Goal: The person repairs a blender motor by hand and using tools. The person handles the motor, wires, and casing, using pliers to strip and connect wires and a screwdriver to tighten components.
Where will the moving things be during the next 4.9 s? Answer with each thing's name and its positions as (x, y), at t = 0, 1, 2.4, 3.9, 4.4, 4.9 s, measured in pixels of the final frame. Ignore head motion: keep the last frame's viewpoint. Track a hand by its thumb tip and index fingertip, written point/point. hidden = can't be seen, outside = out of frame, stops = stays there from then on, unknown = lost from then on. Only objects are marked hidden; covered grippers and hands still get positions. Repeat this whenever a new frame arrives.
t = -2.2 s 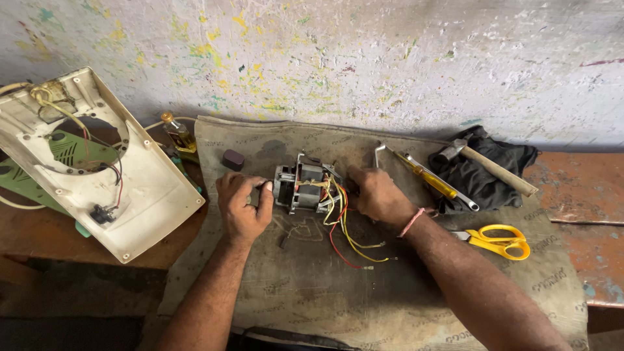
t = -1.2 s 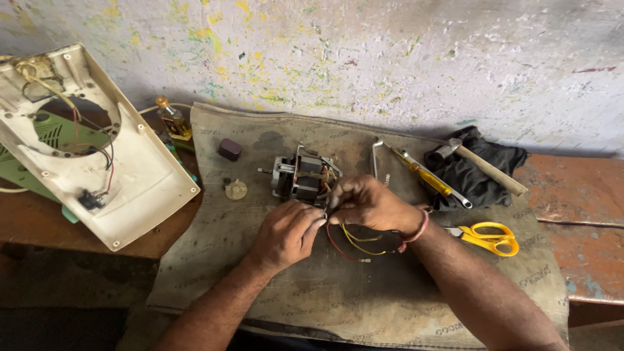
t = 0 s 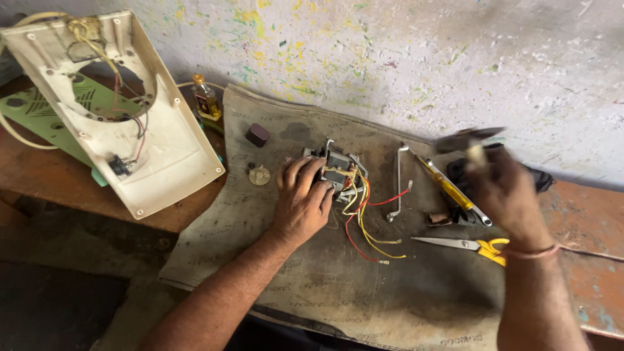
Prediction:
wooden-handled hammer: (478, 158) (364, 198) (365, 197) (369, 195) (365, 197) (375, 195)
right hand: (472, 167)/(476, 163) (372, 216)/(369, 185) (368, 213)/(371, 185) (373, 211)/(373, 182) (367, 211)/(369, 185) (373, 207)/(379, 180)

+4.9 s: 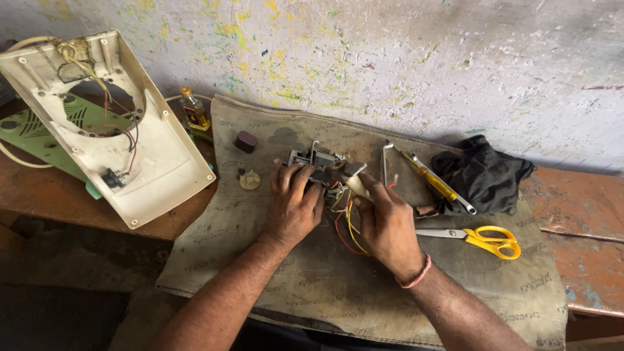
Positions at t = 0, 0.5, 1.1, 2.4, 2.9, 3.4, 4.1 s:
wooden-handled hammer: (357, 185) (357, 187) (356, 186) (364, 182) (465, 169) (477, 178) (477, 178)
left hand: (321, 193)/(315, 190) (319, 194)/(317, 187) (320, 192)/(315, 189) (321, 193)/(316, 187) (333, 185)/(336, 176) (381, 141)/(385, 131) (384, 140)/(385, 134)
right hand: (358, 199)/(362, 172) (358, 202)/(362, 175) (360, 202)/(362, 176) (365, 196)/(369, 176) (453, 159)/(456, 152) (391, 134)/(394, 141) (398, 146)/(399, 132)

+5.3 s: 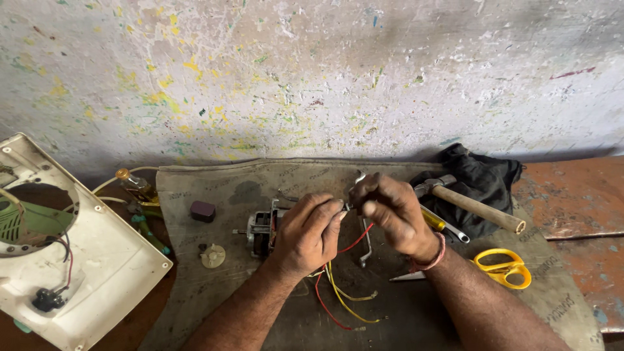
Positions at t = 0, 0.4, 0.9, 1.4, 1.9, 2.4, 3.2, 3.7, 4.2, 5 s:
small dark motor coupler: (346, 206) (346, 206) (341, 213) (337, 215) (339, 215) (368, 210) (346, 207) (336, 212) (336, 226) (335, 231)
left hand: (339, 212)/(338, 202) (338, 211)/(337, 202) (334, 215)/(333, 211) (327, 212)/(331, 216) (332, 215)/(329, 210) (296, 203)/(296, 183) (238, 142)/(239, 133) (249, 161)/(250, 152) (253, 161)/(254, 154) (257, 160)/(260, 155)
right hand: (364, 206)/(359, 199) (349, 213)/(352, 204) (344, 221)/(348, 210) (341, 227)/(344, 212) (344, 223)/(344, 214) (354, 221)/(351, 213) (346, 219)/(340, 208) (338, 222)/(335, 216) (337, 234)/(335, 229) (336, 237)/(334, 235)

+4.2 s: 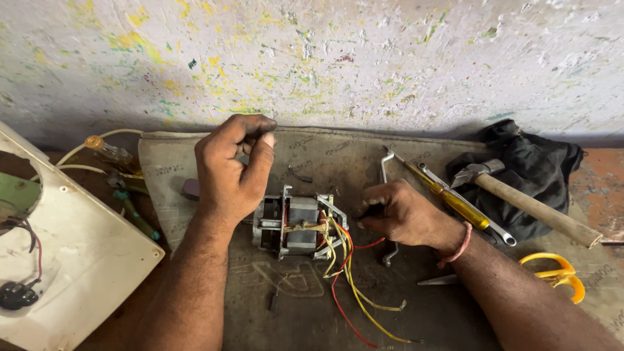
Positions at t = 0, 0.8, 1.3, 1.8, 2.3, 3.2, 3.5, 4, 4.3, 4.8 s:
left hand: (268, 135)/(269, 126) (273, 135)/(277, 127) (278, 136)/(280, 128) (280, 137)/(282, 130) (282, 138)/(284, 131) (283, 138)/(286, 132) stops

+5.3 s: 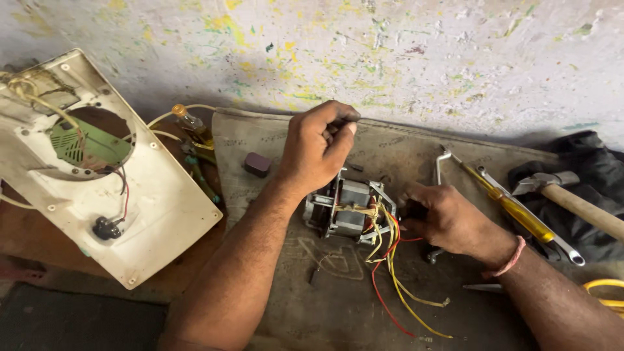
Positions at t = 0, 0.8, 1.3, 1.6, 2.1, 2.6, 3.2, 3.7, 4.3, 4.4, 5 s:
green-handled cutting pliers: (197, 171) (197, 171) hidden hidden hidden hidden hidden (201, 191) (194, 167) (209, 177) (432, 192)
large cream plastic blender casing: (102, 174) (102, 174) (102, 174) (77, 169) (68, 166) (62, 173) (52, 183) (60, 195) (40, 224) (152, 217) (152, 217)
small purple block: (257, 164) (257, 164) (257, 164) (257, 164) (257, 164) (257, 164) (257, 163) (300, 173) stops
left hand: (352, 126)/(354, 120) outside (189, 190)/(190, 179) (196, 198)/(198, 189) (205, 197)/(206, 192) (203, 186)/(195, 179) (184, 174)/(169, 158) (193, 173)/(188, 159) (172, 191)/(163, 184) (184, 208)/(169, 201) (493, 200)/(474, 124)
right hand: (407, 229)/(401, 205) (396, 223)/(397, 210) (400, 224)/(399, 206) (399, 222)/(402, 204) (405, 226)/(403, 209) (404, 217)/(403, 202) (404, 216)/(402, 200) (402, 217)/(402, 204) (406, 215)/(404, 201) (408, 207)/(407, 195) (440, 210)/(424, 210)

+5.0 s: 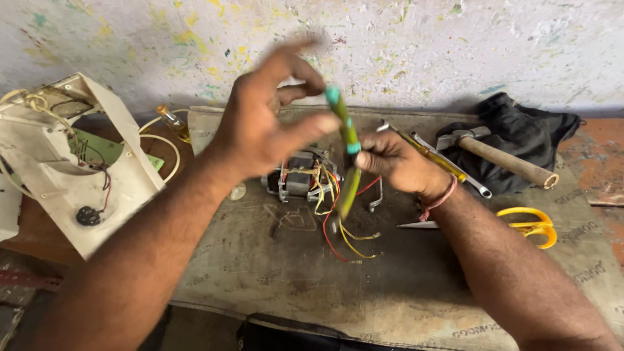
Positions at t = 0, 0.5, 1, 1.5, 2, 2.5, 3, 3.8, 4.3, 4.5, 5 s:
green-handled cutting pliers: (351, 151) (340, 127) (301, 141) (251, 182) (272, 102) (282, 101) (286, 115) (304, 126) (308, 123) (313, 121) (315, 125)
small dark motor coupler: hidden hidden hidden hidden hidden hidden hidden (358, 172) (356, 163) (354, 159) (352, 154)
left hand: (331, 127)/(322, 81) (348, 139)/(297, 71) (324, 143)/(303, 99) (263, 189)/(255, 152) (282, 106)/(258, 56) (273, 90)/(275, 83) (274, 85)/(278, 65) (291, 84)/(283, 96) (294, 108)/(303, 99) (301, 107)/(313, 89) (306, 118)/(312, 112)
right hand: (354, 162)/(347, 166) (367, 144)/(354, 151) (374, 160)/(385, 153) (351, 183)/(345, 177) (351, 183)/(353, 172) (350, 186)/(356, 179) (352, 185)/(348, 178) (362, 179)/(362, 174) (356, 172)/(359, 165) (355, 169)/(355, 161) (358, 162)/(357, 156)

